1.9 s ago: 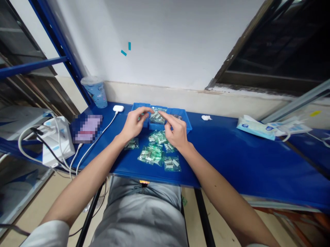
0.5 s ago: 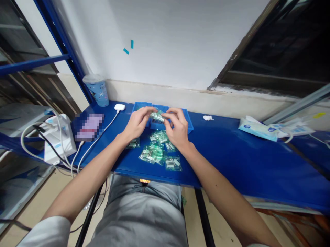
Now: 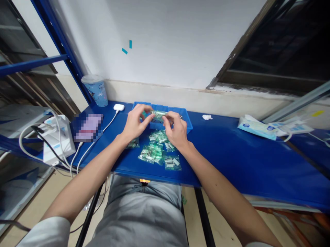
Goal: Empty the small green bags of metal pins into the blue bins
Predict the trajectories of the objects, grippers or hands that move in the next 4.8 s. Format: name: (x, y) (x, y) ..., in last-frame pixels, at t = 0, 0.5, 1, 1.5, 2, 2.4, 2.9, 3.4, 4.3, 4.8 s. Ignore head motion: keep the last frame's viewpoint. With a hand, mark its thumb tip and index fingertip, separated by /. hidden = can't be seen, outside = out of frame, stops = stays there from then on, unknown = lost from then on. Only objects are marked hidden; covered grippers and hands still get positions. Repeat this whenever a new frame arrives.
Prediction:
small green bag of metal pins: (158, 115) (158, 114) (142, 104) (143, 112) stops
small green bag of metal pins: (146, 154) (146, 154) (146, 154) (146, 154) (149, 144) (161, 121) (157, 119) (159, 119) (159, 113) (158, 116)
left hand: (155, 115)/(152, 111) (150, 114)/(153, 113) (139, 104)/(138, 98) (140, 111)/(140, 117) (145, 109)/(144, 116) (160, 125)/(157, 122) (158, 122)/(156, 120) (158, 122)/(154, 125) (154, 115)/(152, 113) (152, 114)/(153, 113)
right hand: (163, 119)/(163, 114) (168, 118)/(161, 110) (161, 118)/(159, 116) (144, 145)/(148, 138) (146, 135)/(150, 137) (165, 117)/(165, 122) (157, 122)/(159, 121) (155, 121)/(164, 128) (160, 120)/(161, 111) (160, 119)/(158, 118)

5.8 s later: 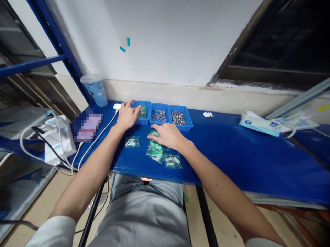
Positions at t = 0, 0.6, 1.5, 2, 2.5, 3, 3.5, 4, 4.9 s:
small green bag of metal pins: (154, 134) (155, 134) (161, 117) (159, 117) (158, 117) (157, 120) (159, 116) (143, 111) (142, 110)
left hand: (141, 106)/(141, 112) (148, 110)/(150, 111) (159, 120)/(159, 119) (159, 121)/(158, 119) (157, 119)/(158, 117) (156, 121)/(155, 122) (156, 114)/(153, 114) (139, 106)/(137, 109) (145, 110)/(144, 112)
right hand: (148, 137)/(152, 129) (149, 136)/(154, 130) (157, 118)/(160, 117) (157, 118)/(158, 116) (157, 117)/(159, 117) (157, 120)/(156, 122) (160, 116)/(161, 109) (147, 137)/(151, 136) (149, 158)/(150, 144)

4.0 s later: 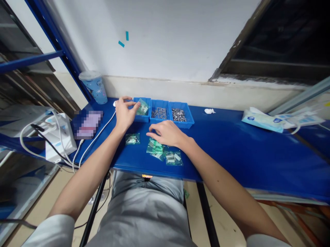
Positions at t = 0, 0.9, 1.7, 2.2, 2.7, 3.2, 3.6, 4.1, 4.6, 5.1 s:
small green bag of metal pins: (155, 147) (153, 145) (156, 113) (156, 113) (157, 112) (155, 111) (156, 112) (155, 114) (141, 101) (143, 108)
left hand: (139, 103)/(137, 106) (145, 107)/(144, 109) (159, 116)/(158, 114) (159, 117)/(156, 115) (158, 115)/(152, 108) (151, 111)/(157, 106) (157, 114)/(155, 115) (157, 114)/(156, 115) (143, 101)/(137, 96) (145, 102)/(144, 104)
right hand: (147, 134)/(151, 134) (149, 155)/(151, 141) (159, 115)/(157, 112) (160, 114)/(159, 117) (160, 115)/(159, 108) (163, 117)/(156, 108) (157, 115)/(157, 114) (159, 116)/(156, 114) (161, 115)/(157, 115) (155, 134)/(170, 134)

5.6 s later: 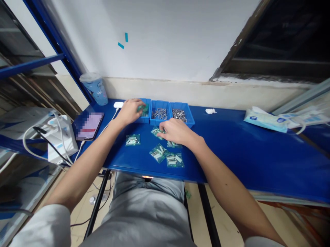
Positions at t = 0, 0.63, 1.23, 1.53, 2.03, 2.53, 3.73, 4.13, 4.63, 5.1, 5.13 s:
small green bag of metal pins: (157, 132) (155, 116) (155, 117) (155, 115) (154, 112) (151, 115) (137, 108) stops
small green bag of metal pins: (159, 153) (159, 153) (159, 153) (159, 153) (159, 153) (159, 153) (157, 148) (161, 150) (155, 137) (157, 117) (156, 117)
left hand: (141, 110)/(146, 107) (157, 119)/(157, 119) (155, 120)/(154, 118) (155, 118)/(154, 117) (149, 110)/(155, 109) (156, 115)/(153, 113) (136, 110)/(140, 115) (147, 111)/(153, 111) (151, 112)/(155, 112) (156, 117)/(156, 118) (156, 117)/(155, 117)
right hand: (157, 135)/(163, 134) (160, 117)/(161, 118) (159, 119)/(159, 120) (159, 118)/(158, 111) (164, 116)/(156, 112) (160, 115)/(158, 114) (154, 154)/(156, 148) (154, 149)/(156, 142) (153, 132)/(156, 133) (157, 118)/(161, 119) (156, 119)/(160, 118)

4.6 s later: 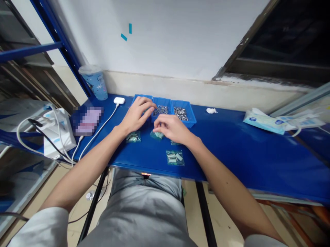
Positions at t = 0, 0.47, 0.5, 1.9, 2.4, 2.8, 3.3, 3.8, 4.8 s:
small green bag of metal pins: (157, 134) (160, 114) (159, 113) (160, 109) (160, 108) (160, 111) (160, 109) (159, 108) (157, 111)
left hand: (154, 108)/(157, 109) (159, 114)/(158, 115) (158, 114)/(157, 114) (160, 114)/(157, 102) (160, 117)/(157, 103) (160, 116)/(160, 102) (159, 115)/(160, 102) (159, 115)/(160, 102) (156, 116)/(160, 106)
right hand: (154, 129)/(157, 130) (160, 115)/(163, 116) (159, 116)/(162, 115) (161, 114)/(164, 101) (162, 113)/(166, 102) (162, 115)/(164, 102) (161, 116)/(163, 102) (161, 115)/(163, 102) (158, 116)/(160, 113)

